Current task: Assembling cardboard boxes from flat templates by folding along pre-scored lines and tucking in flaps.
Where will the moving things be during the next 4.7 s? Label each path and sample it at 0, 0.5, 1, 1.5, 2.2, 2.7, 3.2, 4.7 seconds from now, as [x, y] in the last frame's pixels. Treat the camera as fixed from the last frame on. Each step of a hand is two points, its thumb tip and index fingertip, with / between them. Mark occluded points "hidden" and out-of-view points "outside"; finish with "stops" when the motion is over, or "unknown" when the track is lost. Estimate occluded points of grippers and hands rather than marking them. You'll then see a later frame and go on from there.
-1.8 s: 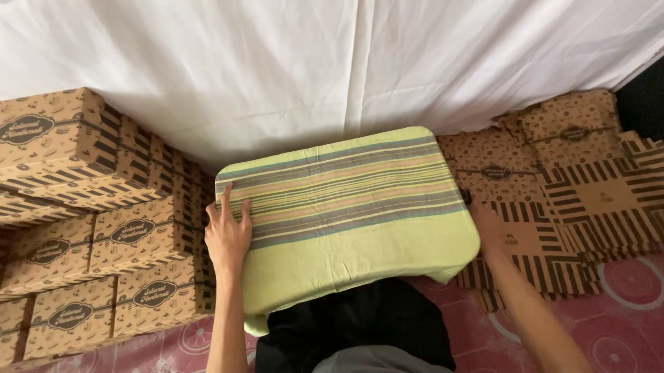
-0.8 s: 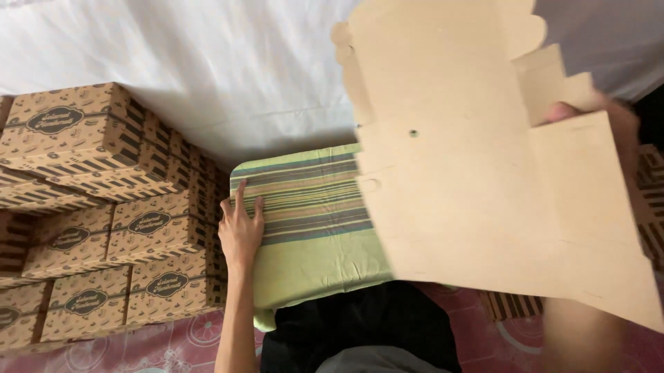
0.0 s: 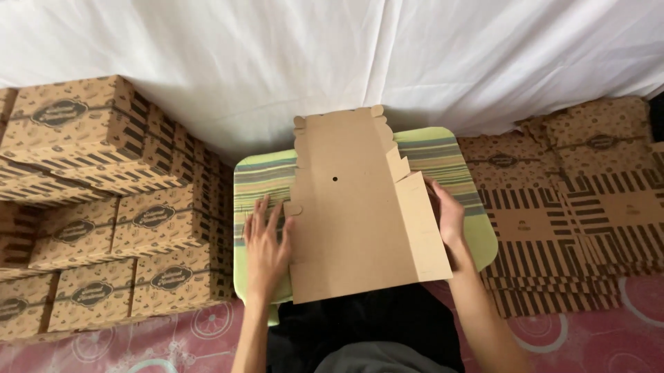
left hand: [294, 218]/[284, 203] [316, 212]/[306, 190] [380, 220]/[368, 193] [377, 223]/[367, 192] [374, 220]/[368, 194] [373, 220]/[367, 193] [395, 238]/[370, 195] [378, 227]/[369, 198]
right hand: [439, 185]/[423, 178] [389, 206]/[385, 177] [387, 226]/[373, 193] [385, 267]/[391, 229] [380, 198]/[374, 171] [410, 202]/[388, 190] [393, 240]/[386, 201] [377, 185]/[377, 162]

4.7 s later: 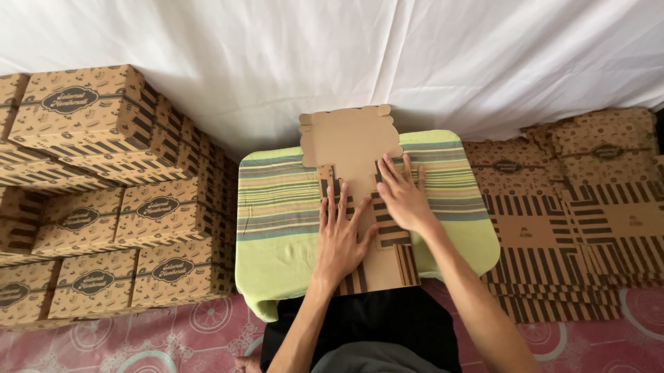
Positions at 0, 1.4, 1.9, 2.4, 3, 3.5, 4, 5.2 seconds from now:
brown cardboard box template: [357, 197] [357, 190] [356, 182] [356, 178] stops
left hand: [379, 225]/[370, 197] [336, 244]/[348, 226] [319, 220]/[332, 215] [307, 220]/[314, 209] [322, 235]/[311, 214] stops
right hand: [378, 184]/[378, 162] [402, 272]/[391, 235] [394, 229]/[391, 206] [362, 249]/[328, 237] [361, 246]/[329, 234] [356, 246]/[323, 234] stops

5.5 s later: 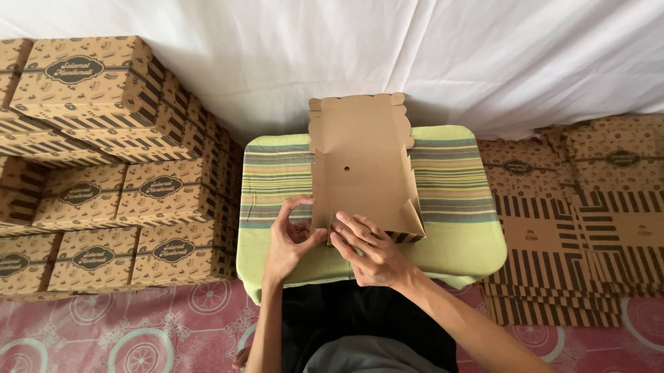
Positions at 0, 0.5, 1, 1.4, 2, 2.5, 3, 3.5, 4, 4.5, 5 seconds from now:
left hand: [327, 232]/[315, 202] [328, 231]/[318, 202] [332, 234]/[324, 207] [335, 232]/[327, 208] [328, 229]/[332, 231] [322, 227]/[326, 233] [403, 251]/[398, 234] [409, 244]/[412, 230] [409, 243]/[411, 226] [410, 243]/[411, 224] [415, 238]/[416, 226]
right hand: [355, 243]/[325, 232] [355, 243]/[324, 231] [368, 242]/[352, 233] [340, 233]/[335, 239] [347, 229]/[342, 236] [424, 220]/[424, 214] [428, 234]/[427, 212] [420, 243]/[419, 224] [418, 237]/[419, 222] [417, 237]/[419, 222] [417, 231]/[419, 226]

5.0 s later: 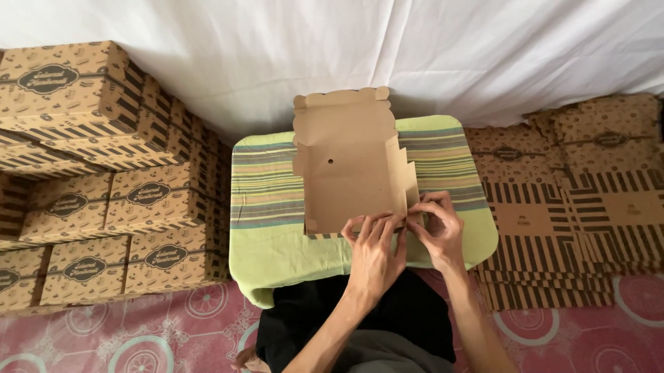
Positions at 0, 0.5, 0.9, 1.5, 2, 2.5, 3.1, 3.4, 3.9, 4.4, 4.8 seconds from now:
left hand: [403, 227]/[404, 216] [397, 214]/[394, 221] [398, 216]/[396, 218] [390, 215]/[386, 218] [339, 186]/[335, 164] [314, 186]/[309, 152] [309, 162]/[329, 164] [321, 159]/[319, 148] [321, 160]/[307, 140] [321, 161]/[311, 144] [322, 162]/[315, 142]
right hand: [406, 220]/[407, 215] [402, 220]/[405, 210] [403, 224]/[404, 207] [396, 223]/[398, 213] [397, 226]/[397, 224] [401, 214]/[394, 179] [419, 166]/[397, 137] [400, 154]/[386, 147] [386, 151]/[374, 140] [370, 155]/[373, 132] [374, 161]/[381, 135]

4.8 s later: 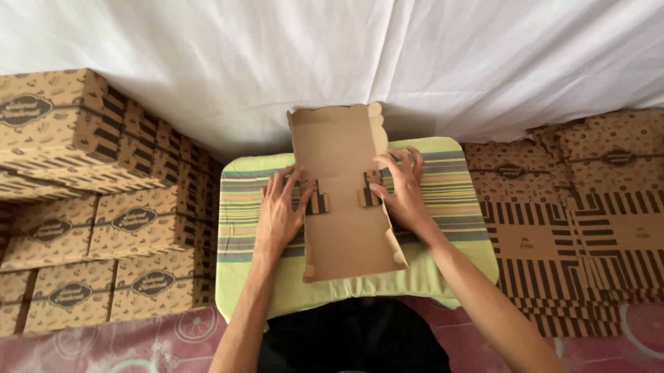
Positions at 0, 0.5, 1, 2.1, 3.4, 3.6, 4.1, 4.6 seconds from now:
left hand: [312, 190]/[304, 169] [313, 191]/[306, 172] [311, 193]/[304, 175] [314, 188]/[298, 160] [276, 183]/[277, 166] [292, 227]/[289, 216] [289, 212]/[291, 184] [298, 214]/[304, 183]
right hand: [367, 186]/[373, 159] [373, 188]/[367, 171] [371, 186]/[365, 163] [361, 185]/[353, 157] [388, 185]/[381, 178] [391, 186]/[386, 182] [368, 195]/[369, 165] [369, 191]/[365, 170]

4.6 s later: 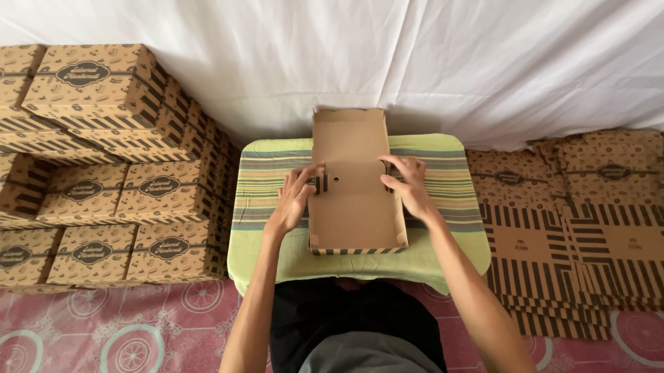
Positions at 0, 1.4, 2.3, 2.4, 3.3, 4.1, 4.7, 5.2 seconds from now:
left hand: [314, 188]/[322, 162] [311, 200]/[302, 173] [313, 202]/[296, 169] [313, 203]/[298, 169] [383, 201]/[379, 187] [384, 197]/[383, 194] [385, 197]/[385, 198] [381, 198]/[370, 186]
right hand: [380, 176]/[378, 158] [396, 202]/[409, 179] [393, 203]/[398, 185] [391, 201]/[399, 181] [393, 200]/[394, 186] [391, 197]/[396, 189] [392, 197]/[395, 190] [388, 196]/[386, 188]

